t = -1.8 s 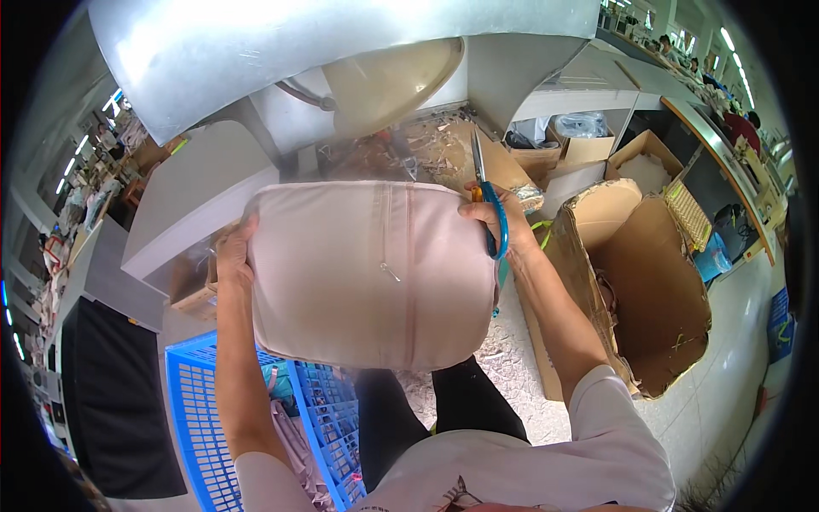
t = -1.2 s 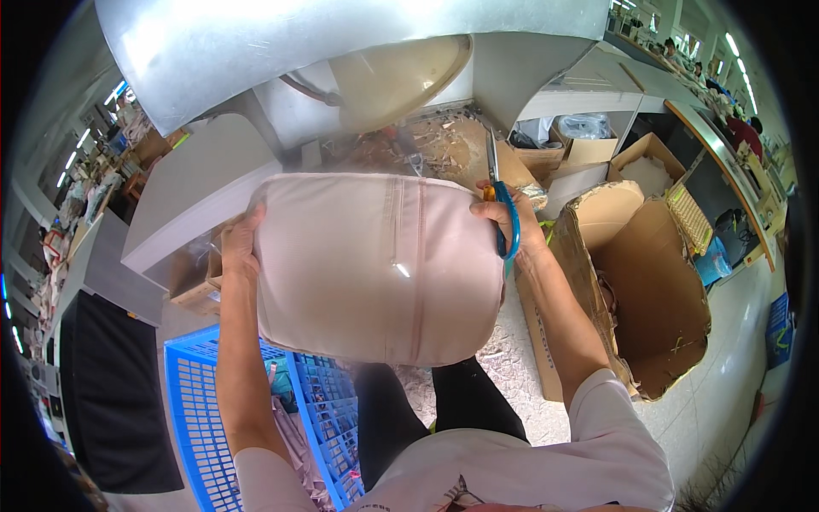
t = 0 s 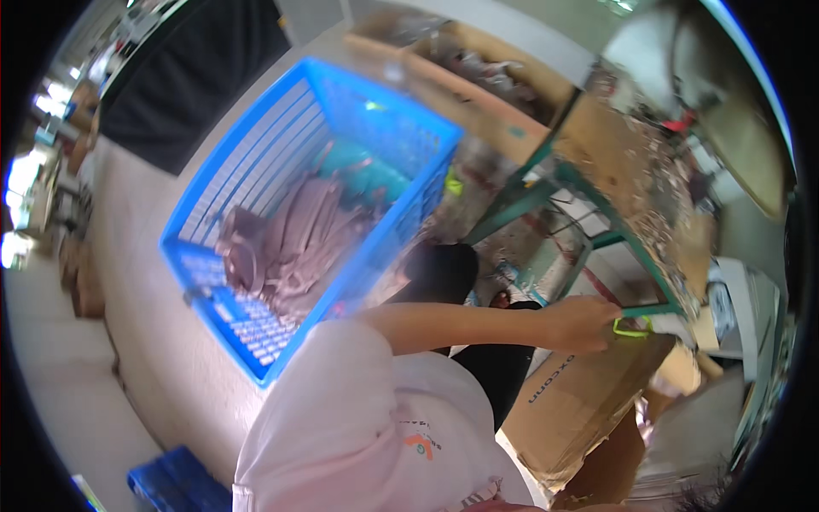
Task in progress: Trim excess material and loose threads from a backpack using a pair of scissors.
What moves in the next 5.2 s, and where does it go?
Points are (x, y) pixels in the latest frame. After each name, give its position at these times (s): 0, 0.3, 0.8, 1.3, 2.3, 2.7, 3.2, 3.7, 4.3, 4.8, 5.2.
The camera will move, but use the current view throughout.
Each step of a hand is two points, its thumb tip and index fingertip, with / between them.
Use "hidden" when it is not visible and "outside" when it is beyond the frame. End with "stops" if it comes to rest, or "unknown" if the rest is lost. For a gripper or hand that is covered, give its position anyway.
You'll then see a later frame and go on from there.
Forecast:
blue-handled scissors: (631, 415) (604, 446) (578, 418) (569, 452) (578, 217) (605, 309) (568, 343) (566, 386) (563, 384) (557, 390) (557, 383)
pink backpack with straps: (307, 230) (307, 230) (307, 230) (310, 226) (326, 183) (475, 248) (497, 275) (486, 272) (472, 270) (467, 278) (465, 280)
left hand: (601, 348)/(622, 309) (344, 249)/(343, 239) (294, 278)/(294, 275) (297, 252)/(302, 254) (212, 161)/(213, 137) (335, 140)/(383, 98) (510, 173)/(512, 167) (508, 167)/(516, 157) (492, 154)/(506, 147) (499, 162)/(500, 155) (494, 164)/(499, 156)
right hand: (661, 429)/(666, 428) (599, 418)/(603, 419) (563, 418)/(578, 409) (557, 452)/(569, 443) (542, 235)/(569, 185) (566, 321)/(593, 286) (545, 349)/(570, 326) (541, 401)/(572, 374) (542, 399)/(564, 372) (536, 408)/(560, 383) (535, 403)/(562, 377)

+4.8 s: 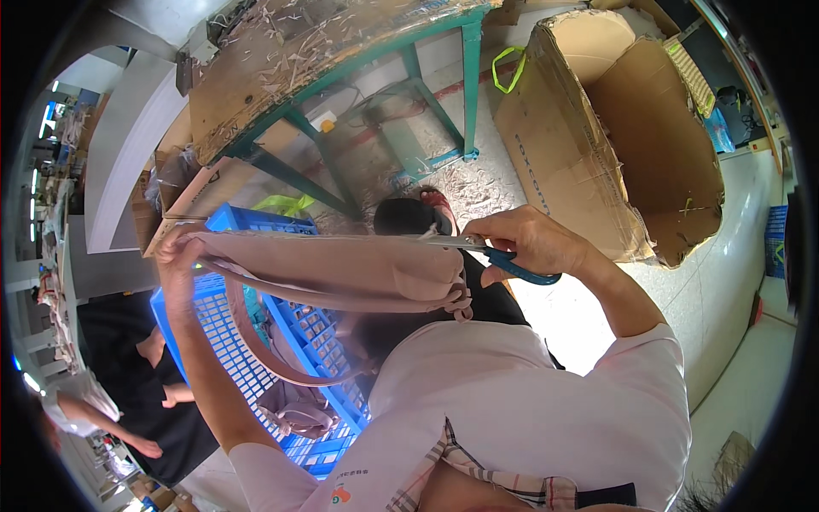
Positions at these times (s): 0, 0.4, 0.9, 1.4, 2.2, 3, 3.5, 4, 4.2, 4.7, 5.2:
blue-handled scissors: (479, 247) (465, 247) (457, 245) (446, 246) (426, 248) (416, 211) (419, 236) (417, 241) (418, 234) (392, 238) (371, 226)
pink backpack with straps: (335, 271) (336, 275) (335, 274) (331, 278) (332, 275) (315, 282) (329, 275) stops
left hand: (200, 240)/(200, 231) (203, 245)/(202, 232) (203, 249)/(201, 237) (205, 250)/(202, 241) (210, 251)/(204, 247) (214, 256)/(210, 252) (213, 258)/(209, 253) (215, 256)/(211, 255) stops
right hand: (485, 284)/(471, 240) (473, 288)/(461, 235) (470, 284)/(454, 229) (454, 283)/(448, 237) (429, 285)/(432, 236) (412, 263)/(413, 204) (431, 271)/(416, 218) (424, 274)/(412, 226) (431, 264)/(416, 221) (398, 278)/(399, 228) (383, 273)/(366, 206)

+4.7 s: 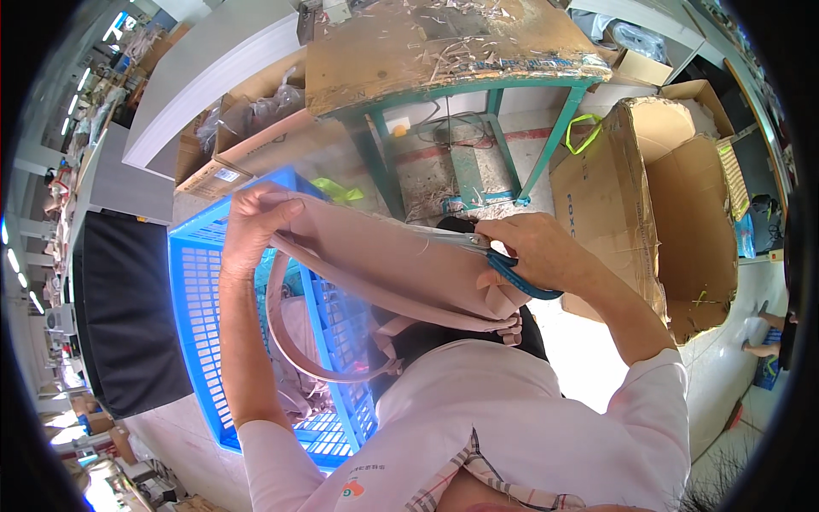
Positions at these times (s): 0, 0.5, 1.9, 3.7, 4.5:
blue-handled scissors: (484, 246) (473, 229) (432, 229) (499, 185) (504, 184)
pink backpack with straps: (394, 266) (398, 263) (385, 271) (435, 241) (438, 240)
left hand: (301, 207)/(296, 202) (307, 206)/(303, 202) (319, 210)/(311, 209) (343, 180)/(340, 171) (349, 184)/(346, 170)
right hand: (480, 281)/(490, 239) (470, 273)/(472, 210) (428, 261)/(436, 223) (492, 231)/(501, 159) (489, 219)/(505, 160)

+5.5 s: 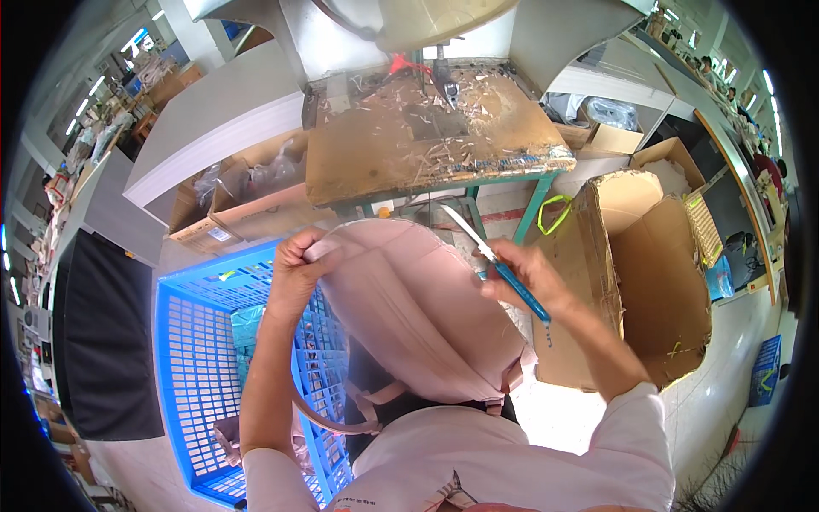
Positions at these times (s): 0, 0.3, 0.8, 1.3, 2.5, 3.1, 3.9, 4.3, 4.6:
blue-handled scissors: (494, 260) (480, 251) (473, 203) (476, 209) (512, 311) (508, 252) (514, 267) stops
pink backpack with straps: (416, 307) (381, 251) (383, 198) (389, 199) (365, 290) (426, 323) (433, 323) (430, 326) (426, 320)
left hand: (341, 252)/(340, 243) (321, 152)/(317, 150) (357, 95)/(344, 86) (371, 96)/(365, 85) (267, 287)/(268, 264) (353, 319)/(364, 289) (368, 327)/(382, 297) (370, 328)/(382, 296) (375, 319)/(381, 290)
right hand: (480, 296)/(482, 263) (456, 270)/(453, 249) (448, 208)/(440, 206) (452, 215)/(445, 217) (490, 321)/(490, 290) (523, 301)/(499, 227) (527, 299)/(523, 254) (517, 292)/(525, 259) (518, 289)/(526, 253)

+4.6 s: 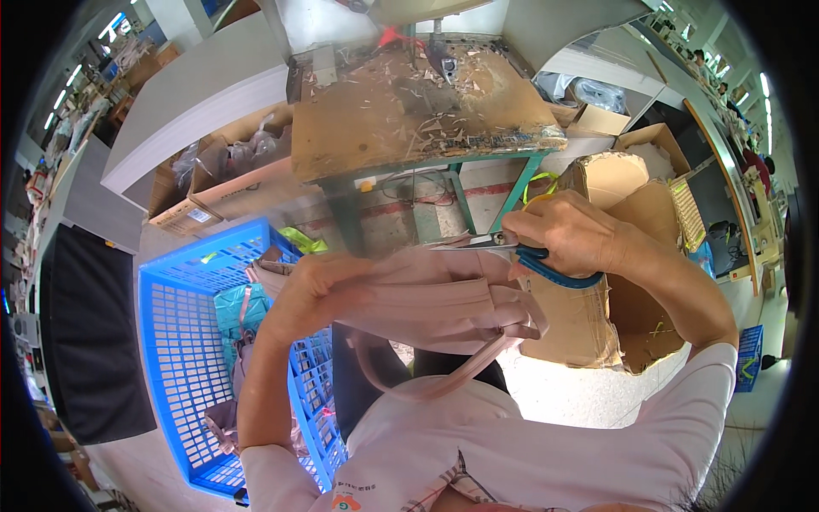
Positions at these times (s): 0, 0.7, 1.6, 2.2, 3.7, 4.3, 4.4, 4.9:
blue-handled scissors: (509, 243) (492, 236) (478, 150) (481, 157) (482, 155) (485, 155) (484, 155) (498, 158)
pink backpack with straps: (422, 300) (395, 273) (365, 164) (380, 168) (380, 178) (375, 180) (373, 181) (383, 188)
left hand: (370, 300)/(376, 270) (354, 256)/(370, 227) (336, 106)/(350, 94) (345, 120)/(360, 102) (330, 139)/(351, 117) (322, 144)/(343, 119) (321, 146)/(342, 119) (321, 154)/(336, 125)
right hand: (515, 268)/(523, 232) (495, 255)/(501, 232) (452, 155)/(450, 155) (467, 185)/(485, 138) (474, 184)/(484, 142) (475, 182)/(485, 143) (474, 180)/(486, 145) (485, 197)/(495, 135)

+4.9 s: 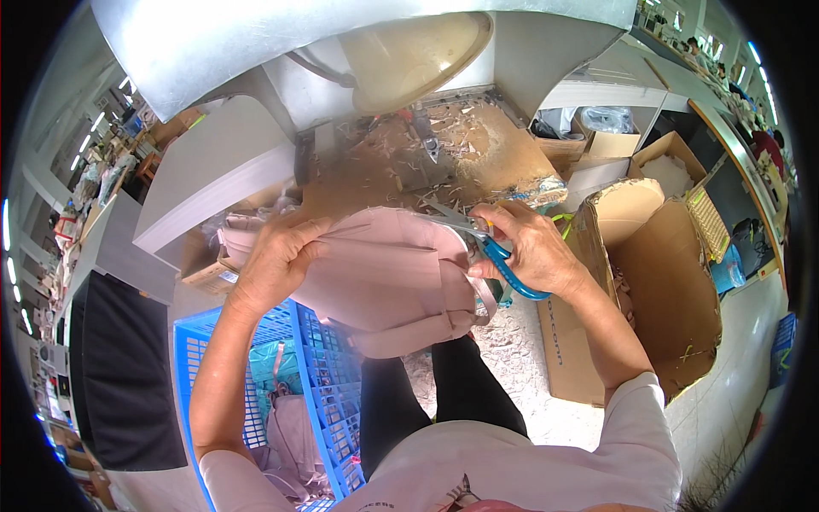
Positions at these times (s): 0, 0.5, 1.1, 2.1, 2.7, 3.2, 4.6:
blue-handled scissors: (484, 236) (478, 238) (479, 239) (480, 240) (488, 239) (482, 243) (471, 210)
pink backpack with straps: (377, 276) (376, 280) (376, 283) (377, 286) (373, 286) (376, 289) (361, 218)
left hand: (320, 250)/(330, 223) (319, 255)/(325, 229) (319, 259)/(324, 233) (321, 262)/(328, 234) (314, 262)/(319, 236) (317, 264)/(321, 237) (347, 142)/(354, 133)
right hand: (473, 276)/(480, 212) (470, 278)/(478, 219) (473, 266)/(481, 223) (472, 268)/(480, 221) (472, 277)/(480, 219) (474, 286)/(479, 226) (449, 218)/(449, 213)

